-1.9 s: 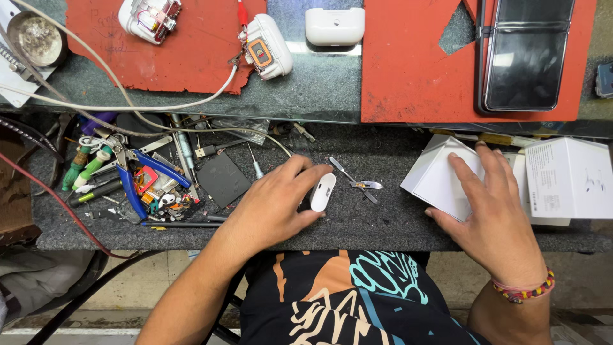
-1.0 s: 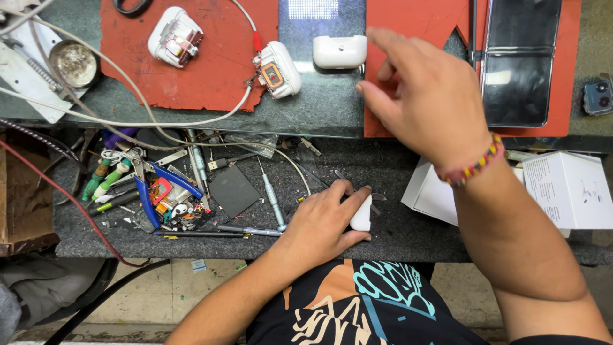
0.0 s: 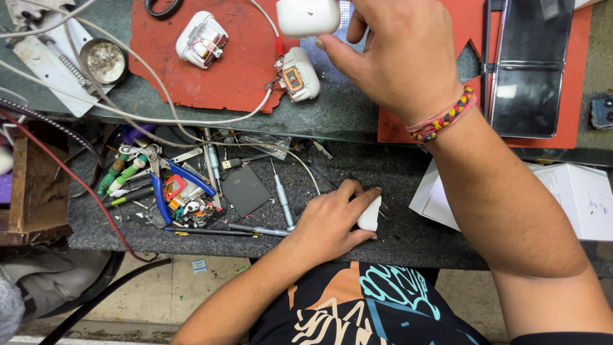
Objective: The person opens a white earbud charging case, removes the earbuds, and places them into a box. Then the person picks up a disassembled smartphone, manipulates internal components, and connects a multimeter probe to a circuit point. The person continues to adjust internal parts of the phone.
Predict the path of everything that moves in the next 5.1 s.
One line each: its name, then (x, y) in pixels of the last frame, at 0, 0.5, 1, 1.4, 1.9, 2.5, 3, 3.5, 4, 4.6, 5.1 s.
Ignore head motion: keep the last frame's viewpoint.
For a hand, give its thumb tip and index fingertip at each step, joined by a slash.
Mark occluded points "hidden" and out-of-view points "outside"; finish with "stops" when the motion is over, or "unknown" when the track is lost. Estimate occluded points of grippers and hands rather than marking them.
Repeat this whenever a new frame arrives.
empty white earbud case shell: (308, 15) (326, 54) (352, 62) (348, 72) (348, 87) (348, 87) (345, 116) (332, 141) (303, 164) (307, 174) (298, 162)
tiny white plastic hinge piece: hidden hidden (348, 41) (348, 41) (344, 52) (366, 97) (344, 104) (302, 126) hidden hidden hidden
tiny metal port ring: hidden hidden (298, 46) (298, 46) (298, 46) (298, 46) (298, 46) (299, 48) (291, 136) hidden hidden
left hand: (374, 239)/(378, 191) (375, 239)/(377, 189) (372, 239)/(377, 191) (369, 239)/(376, 191) (371, 242)/(376, 191) (329, 119)/(337, 78) (336, 123)/(335, 109) (317, 154)/(317, 137) (296, 170)/(293, 162) (305, 174)/(307, 162) (290, 168)/(292, 149)
right hand: (331, 42)/(349, 20) (335, 80)/(353, 54) (379, 64)/(386, 64) (381, 80)/(376, 81) (347, 52)/(351, 39) (372, 97)/(373, 86) (361, 111)/(356, 97) (306, 52)/(306, 44) (304, 139)/(301, 127) (316, 182)/(305, 169) (347, 192)/(335, 183)

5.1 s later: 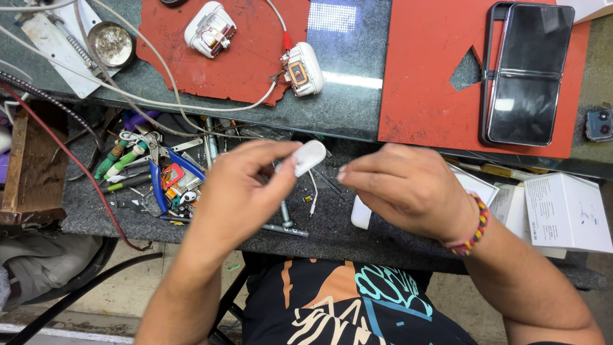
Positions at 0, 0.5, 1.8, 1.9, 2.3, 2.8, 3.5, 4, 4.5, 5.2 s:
white earbud case lid: (360, 213) (364, 211) (368, 204) (371, 204) (372, 203) (372, 205) (358, 204) (357, 205) (355, 206) (365, 197)
empty white earbud case shell: (306, 157) (257, 46) (264, 43) (264, 43) (264, 43) (264, 43) (264, 43) (260, 41) (330, 50) (366, 76)
left hand: (299, 162)/(302, 143) (236, 51)/(239, 28) (272, 102)/(262, 73) (256, 108)/(249, 81) (352, 223)/(365, 176) (336, 184)/(339, 147) (240, 94)/(228, 60) (234, 44)/(236, 37) (301, 59)/(302, 46) (347, 173)/(357, 150)
right hand: (353, 189)/(343, 179) (377, 222)/(370, 209) (370, 232)/(378, 191) (373, 231)/(381, 191) (369, 223)/(383, 180) (368, 228)/(380, 184) (359, 226)/(353, 186) (357, 226)/(352, 186) (356, 228)/(350, 188) (362, 223)/(379, 168)

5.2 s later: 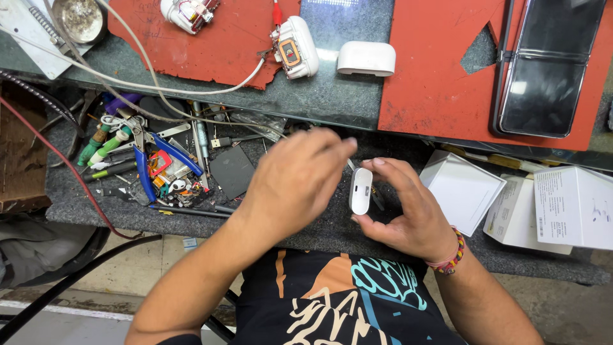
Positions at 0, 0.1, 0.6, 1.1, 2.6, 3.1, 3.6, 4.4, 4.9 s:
white earbud case lid: (360, 191) (361, 193) (370, 200) (343, 174) hidden hidden hidden hidden hidden
white box tray: (463, 190) (463, 190) (463, 190) (463, 190) (463, 190) (463, 190) (463, 190) (389, 211) (359, 192)
white square box cover insert: (467, 193) (467, 193) (467, 193) (467, 193) (467, 193) (467, 193) (467, 193) (428, 217) (424, 207)
left hand: (341, 166)/(352, 142) (333, 196)/(355, 174) (358, 234)/(365, 176) (332, 199)/(348, 152) unknown
right hand: (356, 218)/(376, 161) (356, 220)/(379, 161) (374, 231)/(413, 154) (372, 221)/(406, 162) (353, 211)/(363, 169) (353, 211)/(361, 170) (407, 214)/(429, 179) (409, 249)/(393, 178) (432, 212)/(414, 189)

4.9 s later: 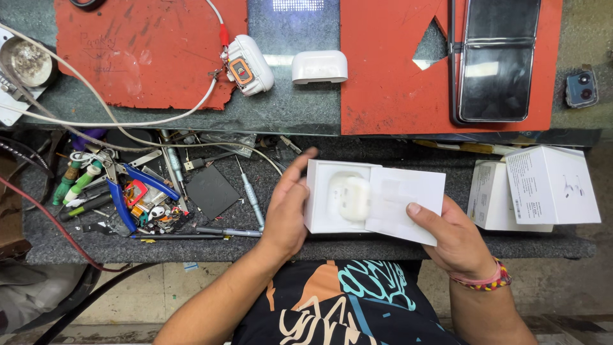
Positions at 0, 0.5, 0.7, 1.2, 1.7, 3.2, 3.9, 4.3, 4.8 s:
white box tray: (338, 196) (335, 193) (335, 194) (341, 199) (340, 206) (400, 211) (404, 203) stops
white square box cover insert: (405, 203) (401, 202) (410, 197) (410, 190) (411, 189) (408, 192) (410, 194) (415, 201) (429, 202)
intact white earbud charging case: (349, 197) (339, 192) (341, 192) (335, 186) hidden (312, 202) (348, 231) (338, 223) (326, 192)
translucent protective film: (395, 196) (389, 203) (397, 196) (395, 194) (396, 194) (397, 227) (372, 240) (361, 231) (359, 191)
left hand: (310, 190)/(317, 151) (348, 214)/(334, 173) (352, 217)/(336, 170) (327, 218)/(341, 183) (319, 214)/(332, 193) (342, 210)/(331, 202) (363, 247)/(363, 224) (355, 237)/(357, 225) (354, 199)/(350, 194)
right hand: (414, 206)/(395, 186) (410, 206)/(399, 188) (420, 205)/(414, 180) (420, 197)/(415, 175) (421, 196)/(415, 175) (404, 234)/(397, 204) (390, 233)/(396, 184) (403, 238)/(402, 187) (439, 227)/(425, 189)

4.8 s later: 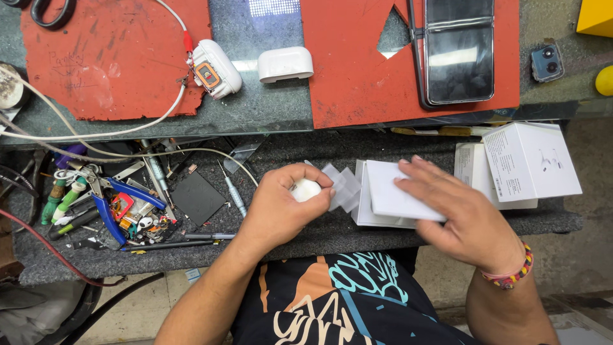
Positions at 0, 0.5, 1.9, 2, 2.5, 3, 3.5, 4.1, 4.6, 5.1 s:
white box tray: (382, 196) (386, 194) (402, 164) stops
white square box cover insert: (405, 191) (412, 193) (407, 165) stops
intact white earbud charging case: (306, 191) (344, 211) (352, 210) (352, 212) (334, 215) (317, 215) (309, 219) (309, 212) (308, 213) (315, 220)
white earbud: hidden hidden hidden (353, 197) (347, 210) (328, 217) hidden hidden hidden (334, 215)
translucent protective film: (341, 187) (242, 156) stops
left hand: (333, 196)/(330, 191) (361, 214)/(361, 198) (341, 220)/(344, 195) (338, 219)/(341, 203) (302, 198)/(329, 181) (288, 197)/(310, 159) (251, 195)/(311, 156) (250, 181)/(311, 156) (268, 174)/(313, 161) (276, 175)/(325, 174)
right hand: (420, 215)/(402, 179) (422, 220)/(400, 191) (361, 227)/(371, 220) (355, 228)/(367, 228) (338, 242)/(333, 239) (335, 229)/(331, 213) (397, 245)/(399, 222) (406, 238)/(406, 215) (405, 232)/(406, 208) (345, 224)/(339, 208)

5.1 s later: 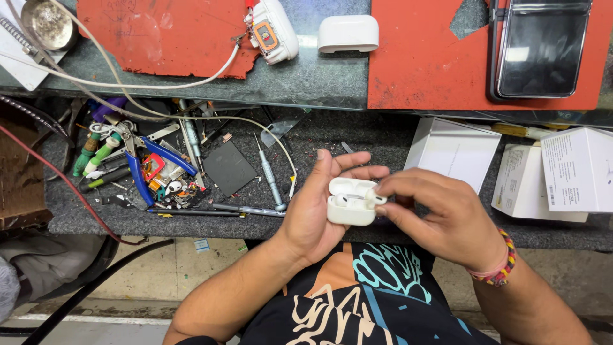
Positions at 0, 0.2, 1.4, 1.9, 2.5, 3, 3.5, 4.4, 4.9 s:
intact white earbud charging case: (351, 202) (353, 205) (260, 160) (273, 156) (291, 164) (292, 153) (310, 155) (321, 150) (334, 140)
left hand: (317, 150)/(368, 157) (321, 151)/(370, 158) (229, 159)/(259, 134) (259, 168)/(270, 128) (286, 179)/(296, 145) (299, 174)/(290, 134) (307, 176)/(313, 147) (313, 173)/(301, 130) (324, 180)/(317, 146)
right hand: (385, 210)/(382, 192) (380, 220)/(367, 199) (304, 204)/(297, 197) (296, 193)/(290, 188) (306, 190)/(306, 196) (305, 182)/(297, 182) (333, 155)/(329, 142) (339, 143)/(335, 134) (344, 138)/(348, 130)

